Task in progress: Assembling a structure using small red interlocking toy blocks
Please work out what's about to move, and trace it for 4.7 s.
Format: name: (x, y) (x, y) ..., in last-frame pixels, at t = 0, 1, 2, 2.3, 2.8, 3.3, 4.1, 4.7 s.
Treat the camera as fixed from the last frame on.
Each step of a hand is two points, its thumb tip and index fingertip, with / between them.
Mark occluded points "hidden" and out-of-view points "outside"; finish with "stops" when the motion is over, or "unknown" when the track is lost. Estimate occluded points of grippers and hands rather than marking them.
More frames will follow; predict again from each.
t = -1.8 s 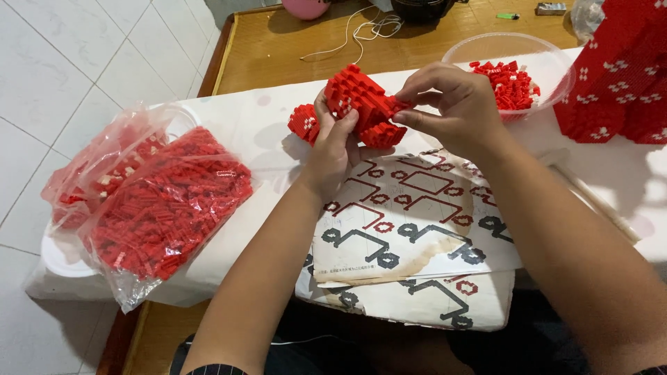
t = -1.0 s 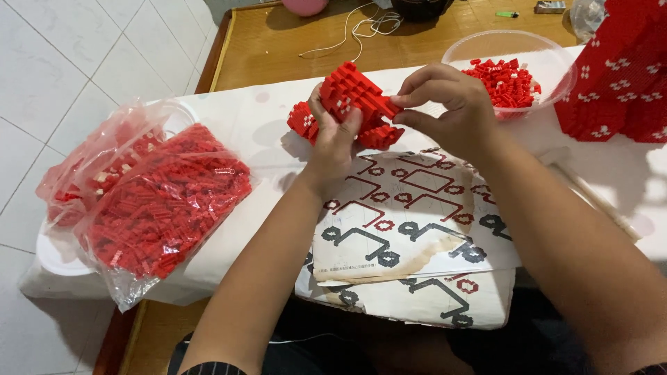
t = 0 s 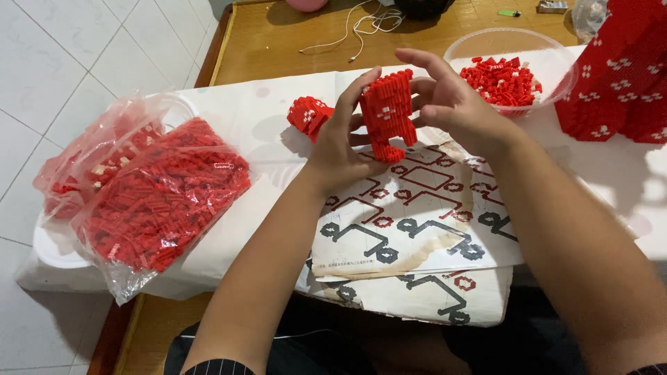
red hollow toy block assembly: (389, 112) (423, 107) (407, 101) (402, 102) (411, 100) (417, 97) (415, 96) (409, 103)
red hollow toy block assembly: (311, 117) (311, 117) (357, 104) (355, 104) (353, 103) (337, 99) (348, 106) (356, 112)
left hand: (400, 163)/(375, 78) (369, 140)/(344, 87) (365, 118)/(342, 92) (361, 115)/(348, 88) (363, 108)/(325, 71) (313, 81)/(324, 64) (355, 95)/(332, 71) (351, 111)/(343, 66)
right hand: (419, 112)/(397, 56) (424, 90)/(421, 81) (392, 100)/(397, 66) (388, 109)/(392, 69) (404, 120)/(403, 62) (426, 79)/(402, 84) (414, 85)/(413, 74) (423, 69)/(401, 82)

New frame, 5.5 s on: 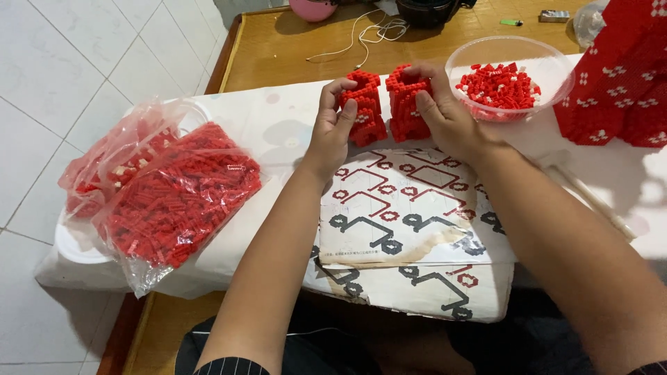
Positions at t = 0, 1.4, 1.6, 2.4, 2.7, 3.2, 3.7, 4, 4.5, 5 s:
red hollow toy block assembly: (409, 104) (411, 106) (411, 106) (416, 102) (414, 100) (416, 98) (413, 96) (415, 92) (411, 110) (409, 111)
left hand: (352, 100)/(356, 86) (357, 102)/(367, 82) (355, 102)/(366, 82) (382, 126)/(356, 83) (388, 137)/(352, 91) (345, 122)/(344, 79) (372, 128)/(355, 95) (376, 130)/(357, 94) (371, 140)/(352, 98) (373, 143)/(354, 100)
right hand: (418, 90)/(406, 74) (420, 92)/(409, 75) (421, 90)/(410, 77) (399, 129)/(412, 78) (397, 136)/(409, 87) (434, 131)/(402, 78) (404, 130)/(404, 98) (404, 123)/(405, 86) (404, 139)/(405, 90) (402, 142)/(400, 93)

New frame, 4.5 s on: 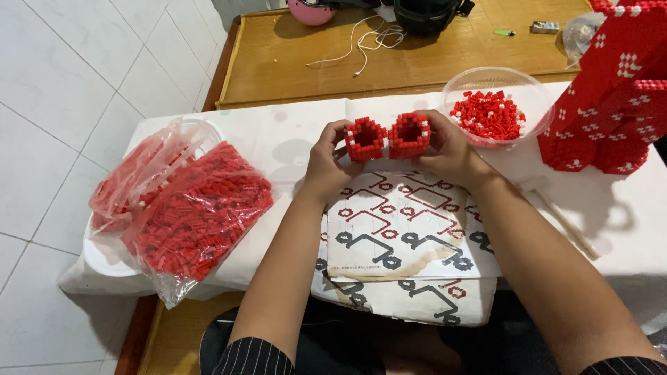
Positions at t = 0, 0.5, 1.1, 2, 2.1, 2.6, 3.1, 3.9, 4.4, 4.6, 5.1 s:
red hollow toy block assembly: (410, 136) (408, 138) (409, 139) (410, 138) (410, 138) (411, 132) (411, 135) (408, 132) (480, 173) (479, 173) (473, 184)
red hollow toy block assembly: (365, 140) (364, 141) (365, 142) (365, 142) (366, 142) (370, 135) (368, 138) (365, 139) (389, 145) (393, 137) (405, 182)
left hand: (374, 164)/(357, 127) (375, 167)/(358, 128) (375, 168)/(359, 130) (372, 168)/(359, 129) (373, 167)/(360, 128) (374, 167)/(361, 127) (373, 156)/(363, 132) (368, 155)/(362, 134) (390, 170)/(371, 131) (399, 166)/(381, 134) (413, 211)/(398, 175)
right hand: (403, 163)/(405, 119) (401, 165)/(400, 122) (401, 167)/(402, 123) (402, 165)/(403, 122) (402, 166)/(401, 124) (407, 166)/(403, 127) (407, 151)/(401, 130) (406, 157)/(415, 134) (472, 203)/(480, 158) (472, 209)/(477, 161) (460, 225)/(469, 177)

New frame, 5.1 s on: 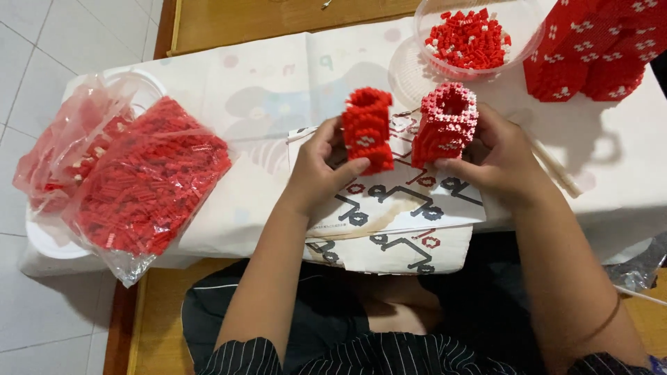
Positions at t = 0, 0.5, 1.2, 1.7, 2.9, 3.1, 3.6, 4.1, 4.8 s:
red hollow toy block assembly: (445, 126) (444, 127) (442, 128) (454, 117) (454, 142) (458, 139) (489, 124) (497, 130) (483, 130)
red hollow toy block assembly: (368, 130) (370, 138) (370, 139) (374, 130) (356, 146) (351, 145) (368, 143) stops
left hand: (376, 163)/(362, 122) (367, 154)/(346, 106) (364, 161)/(339, 98) (359, 158)/(328, 96) (370, 175)/(352, 115) (372, 170)/(355, 127) (381, 167)/(361, 131) (399, 193)/(368, 137) (392, 180)/(361, 134)
right hand: (431, 174)/(441, 119) (450, 143)/(452, 93) (452, 143)/(454, 88) (446, 149)/(476, 69) (475, 139)/(454, 93) (449, 163)/(470, 95) (482, 151)/(513, 97) (506, 140)/(530, 90) (476, 162)/(497, 103)

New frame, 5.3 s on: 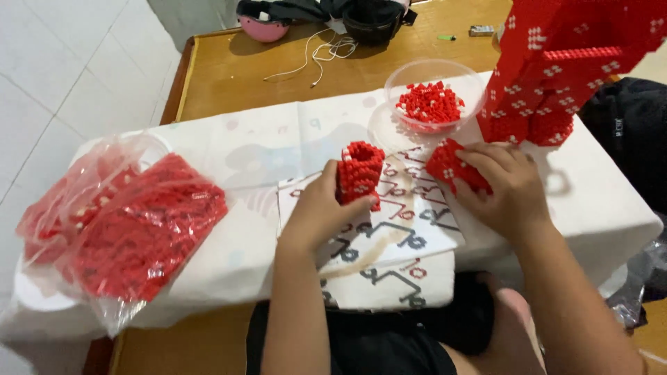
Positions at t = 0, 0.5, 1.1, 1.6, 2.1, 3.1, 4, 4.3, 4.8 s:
red hollow toy block assembly: (456, 169) (465, 155) stops
red hollow toy block assembly: (360, 175) (356, 180) (323, 165) (302, 164) (328, 168) (300, 160) (317, 166) (325, 165) (327, 169)
left hand: (374, 202)/(353, 182) (371, 202)/(351, 176) (340, 176)/(317, 163) (317, 175)/(293, 156) (343, 185)/(324, 171) (317, 179)/(284, 158) (319, 171)/(310, 159) (331, 174)/(316, 156) (337, 180)/(309, 156)
right hand: (458, 177)/(460, 155) (413, 202)/(412, 188) (410, 180)/(418, 165) (380, 232)/(383, 200) (379, 230)/(376, 199) (395, 241)/(381, 224) (398, 244)/(386, 194) (396, 237)/(383, 192) (379, 230)/(375, 195)

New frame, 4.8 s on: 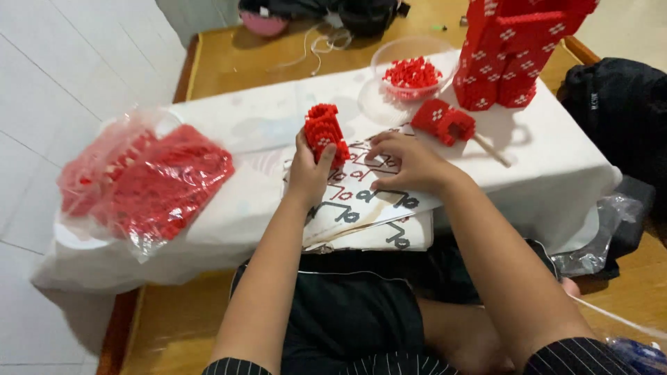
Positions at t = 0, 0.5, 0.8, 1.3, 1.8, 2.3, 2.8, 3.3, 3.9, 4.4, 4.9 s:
clear plastic bowl of red and white blocks: (414, 71) (414, 71) (414, 71) (414, 71) (420, 69) (374, 93) (372, 92) (363, 90) stops
right hand: (372, 190)/(368, 160) (376, 193)/(374, 166) (379, 185)/(376, 165) (379, 150)/(379, 145) (401, 106)/(404, 96) (392, 129)/(389, 125) (371, 108)/(369, 109) (367, 110)/(370, 108) (372, 114)/(375, 113) (385, 94)/(389, 102) (390, 119)/(395, 121)

